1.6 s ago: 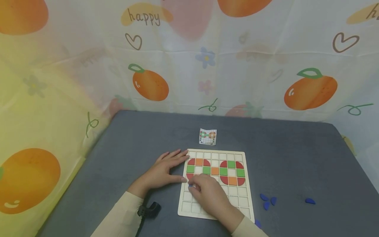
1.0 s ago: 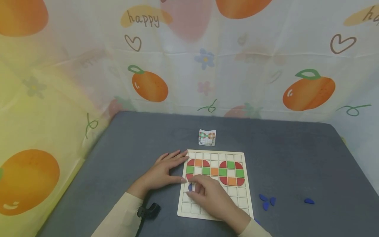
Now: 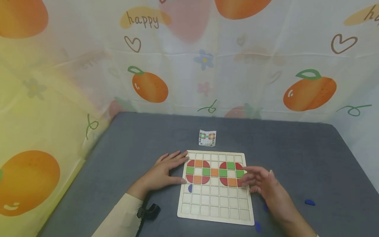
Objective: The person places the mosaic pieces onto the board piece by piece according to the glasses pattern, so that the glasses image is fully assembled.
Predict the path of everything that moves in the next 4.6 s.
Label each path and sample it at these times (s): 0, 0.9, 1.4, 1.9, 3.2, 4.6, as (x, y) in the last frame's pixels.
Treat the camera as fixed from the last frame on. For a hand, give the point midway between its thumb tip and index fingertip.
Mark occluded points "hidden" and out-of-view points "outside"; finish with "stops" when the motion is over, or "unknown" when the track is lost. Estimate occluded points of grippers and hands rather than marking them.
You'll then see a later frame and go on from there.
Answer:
blue semicircle mosaic piece: (263, 198) (263, 198) (263, 198) (262, 194) (260, 191) (211, 193)
right hand: (250, 169) (260, 187) (256, 190) (256, 192) (254, 192) (208, 192)

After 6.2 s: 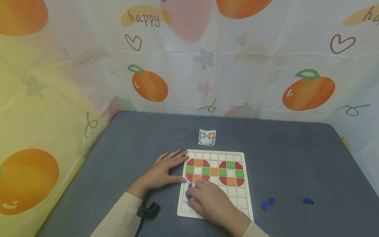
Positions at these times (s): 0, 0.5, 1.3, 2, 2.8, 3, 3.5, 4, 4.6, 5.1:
blue semicircle mosaic piece: (257, 224) (257, 224) (257, 224) (257, 219) (257, 214) (257, 213) (258, 213) (257, 208) (232, 207) (204, 207)
right hand: (184, 199) (187, 187) (242, 177) (247, 212) (250, 216) (250, 214) (252, 215) (248, 210) (227, 209) (199, 208)

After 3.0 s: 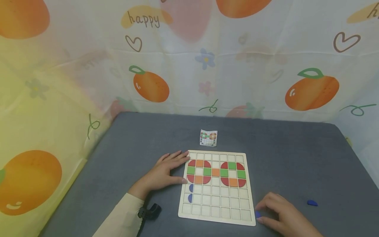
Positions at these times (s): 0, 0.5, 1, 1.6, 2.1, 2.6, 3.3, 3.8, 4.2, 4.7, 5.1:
blue semicircle mosaic piece: (259, 215) (260, 214) (259, 209) (233, 208) (204, 209) (196, 208) stops
right hand: (252, 216) (253, 217) (250, 211) (228, 210) (200, 209) (192, 208) (192, 208) (191, 202) (204, 188) (234, 177) (262, 173)

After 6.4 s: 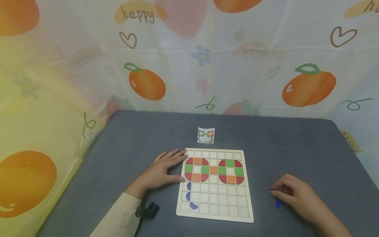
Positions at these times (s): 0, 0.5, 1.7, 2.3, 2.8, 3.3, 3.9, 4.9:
blue semicircle mosaic piece: (272, 192) hidden (274, 183) (267, 184) (248, 187) (241, 189) stops
right hand: (267, 191) (267, 189) (267, 185) (259, 185) (242, 189) (236, 190) (237, 191) (257, 173)

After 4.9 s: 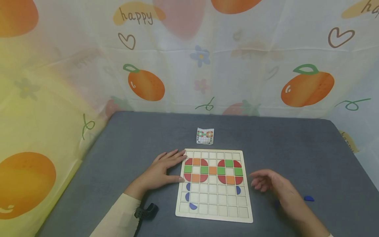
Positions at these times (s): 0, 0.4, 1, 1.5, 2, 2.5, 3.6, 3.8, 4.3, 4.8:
blue semicircle mosaic piece: (309, 198) (309, 198) (309, 198) (309, 198) (309, 198) (308, 197) (301, 183) (297, 181) (281, 180) (259, 187)
right hand: (256, 173) (283, 168) (314, 169) (310, 175) (295, 191) (301, 194) (293, 182) (289, 180) (275, 181) (253, 186)

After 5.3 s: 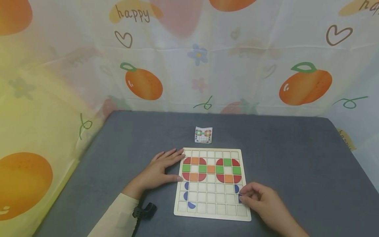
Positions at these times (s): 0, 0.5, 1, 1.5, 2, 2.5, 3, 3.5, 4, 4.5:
right hand: (236, 196) (239, 198) (236, 201) (250, 181) (277, 172) (272, 193) (270, 199) stops

